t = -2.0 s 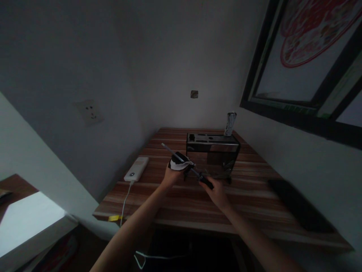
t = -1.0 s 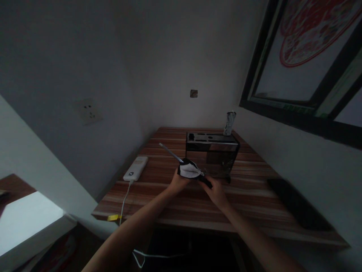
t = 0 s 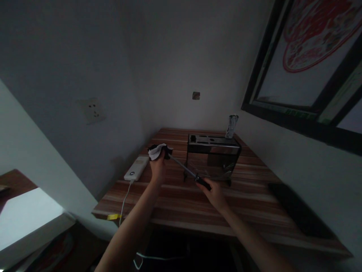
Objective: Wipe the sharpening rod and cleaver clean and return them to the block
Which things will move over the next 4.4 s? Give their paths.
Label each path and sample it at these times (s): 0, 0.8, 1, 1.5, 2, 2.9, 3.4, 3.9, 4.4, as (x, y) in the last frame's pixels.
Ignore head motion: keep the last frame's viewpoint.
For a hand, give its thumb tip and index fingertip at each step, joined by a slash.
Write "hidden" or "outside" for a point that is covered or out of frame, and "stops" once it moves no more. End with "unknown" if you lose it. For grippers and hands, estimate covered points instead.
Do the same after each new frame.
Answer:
black and white cloth: (158, 152) (170, 157) (177, 161) (191, 172) (191, 172) (162, 154) (162, 153) (177, 160) (190, 171)
left hand: (164, 151)/(160, 146) (177, 158)/(174, 153) (184, 162)/(181, 158) (200, 179)/(197, 171) (199, 178)/(197, 170) (167, 152)/(164, 148) (168, 153)/(164, 148) (185, 163)/(181, 158) (199, 179)/(197, 172)

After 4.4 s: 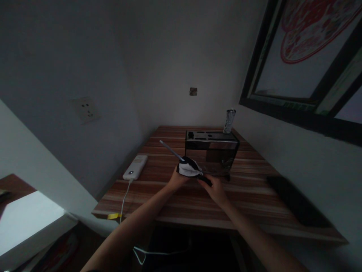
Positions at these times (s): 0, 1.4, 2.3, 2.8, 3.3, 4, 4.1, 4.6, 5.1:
black and white cloth: (189, 168) (165, 153) (162, 152) (176, 159) (188, 167) (189, 167) (189, 168) (184, 164) (169, 155)
left hand: (197, 175)/(195, 168) (172, 153)/(169, 148) (168, 151)/(164, 147) (184, 160)/(181, 155) (197, 171)/(194, 166) (198, 175)/(193, 166) (197, 175)/(194, 167) (193, 167)/(190, 162) (177, 154)/(176, 151)

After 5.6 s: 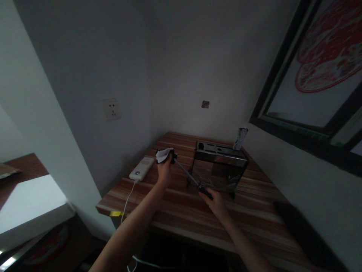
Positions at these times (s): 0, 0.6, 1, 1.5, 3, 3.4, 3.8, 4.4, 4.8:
sharpening rod with black handle: (191, 177) (189, 178) (189, 177) (202, 168) (259, 113) (247, 114) (249, 116) (237, 120) (225, 136)
black and white cloth: (165, 156) (160, 155) (157, 155) (167, 157) (206, 195) stops
left hand: (171, 155)/(167, 151) (166, 153)/(162, 150) (162, 153)/(158, 150) (175, 157)/(170, 152) (209, 203)/(209, 191) (210, 205)/(210, 193) (210, 206)/(210, 192) (210, 206)/(210, 193) (209, 206)/(209, 191)
right hand: (200, 193)/(198, 191) (199, 194)/(198, 193) (201, 194)/(200, 192) (211, 187)/(210, 187) (290, 88)/(286, 85) (262, 90)/(266, 92) (261, 95)/(265, 96) (245, 100)/(248, 103) (232, 115)/(235, 118)

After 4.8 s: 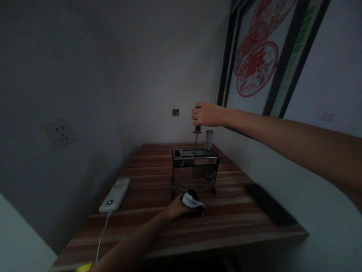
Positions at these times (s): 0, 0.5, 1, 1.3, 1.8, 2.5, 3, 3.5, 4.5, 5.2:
sharpening rod with black handle: (196, 140) (195, 149) (195, 154) (194, 154) (194, 154) (195, 154) (196, 137) stops
left hand: (196, 211)/(193, 196) (196, 211)/(194, 196) (196, 210)/(194, 196) (196, 210)/(195, 197) (196, 210)/(195, 197) (196, 210)/(196, 198) (196, 213)/(196, 193) (194, 211)/(195, 187) (219, 157)/(225, 155) (212, 146)/(211, 147)
right hand: (197, 121)/(200, 124) (196, 139)/(198, 141) (194, 145)/(197, 146) (194, 146)/(197, 147) (194, 146)/(196, 148) (197, 143)/(195, 146) (204, 193)/(199, 187) (196, 198)/(194, 193) (198, 198)/(198, 189) unknown

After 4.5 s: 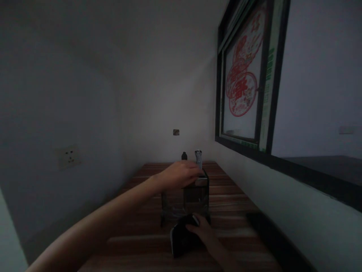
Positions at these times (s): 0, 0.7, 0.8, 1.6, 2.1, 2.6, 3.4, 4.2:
black and white cloth: (184, 234) hidden hidden hidden (183, 237) (184, 236) (192, 229) (199, 226)
steel cleaver with patterned handle: (199, 163) (198, 171) (198, 171) (197, 170) (193, 154) (201, 124) (171, 204) (182, 202)
left hand: (198, 179)/(206, 178) (203, 166)/(203, 168) (201, 164)/(201, 166) (197, 160)/(197, 162) (192, 136)/(193, 139) (185, 117)/(175, 114) (173, 232)/(166, 239) (179, 227)/(178, 234)

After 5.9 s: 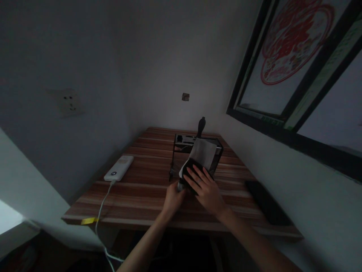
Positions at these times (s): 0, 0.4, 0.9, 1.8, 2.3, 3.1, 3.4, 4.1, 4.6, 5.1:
black and white cloth: (192, 175) (189, 178) (188, 181) (194, 173) (203, 159) (208, 147) (200, 160) (187, 182) (188, 182) (189, 177)
steel cleaver with patterned handle: (201, 158) (200, 160) (202, 162) (205, 159) (195, 176) (197, 172) (192, 178) (201, 163) stops
right hand: (195, 189)/(183, 177) (192, 192)/(179, 182) (192, 194)/(177, 186) (193, 190)/(183, 175) (199, 172)/(191, 159) (204, 160)/(198, 147) (196, 174)/(189, 161) (186, 198)/(177, 185) (189, 197)/(179, 184) (188, 193)/(180, 180)

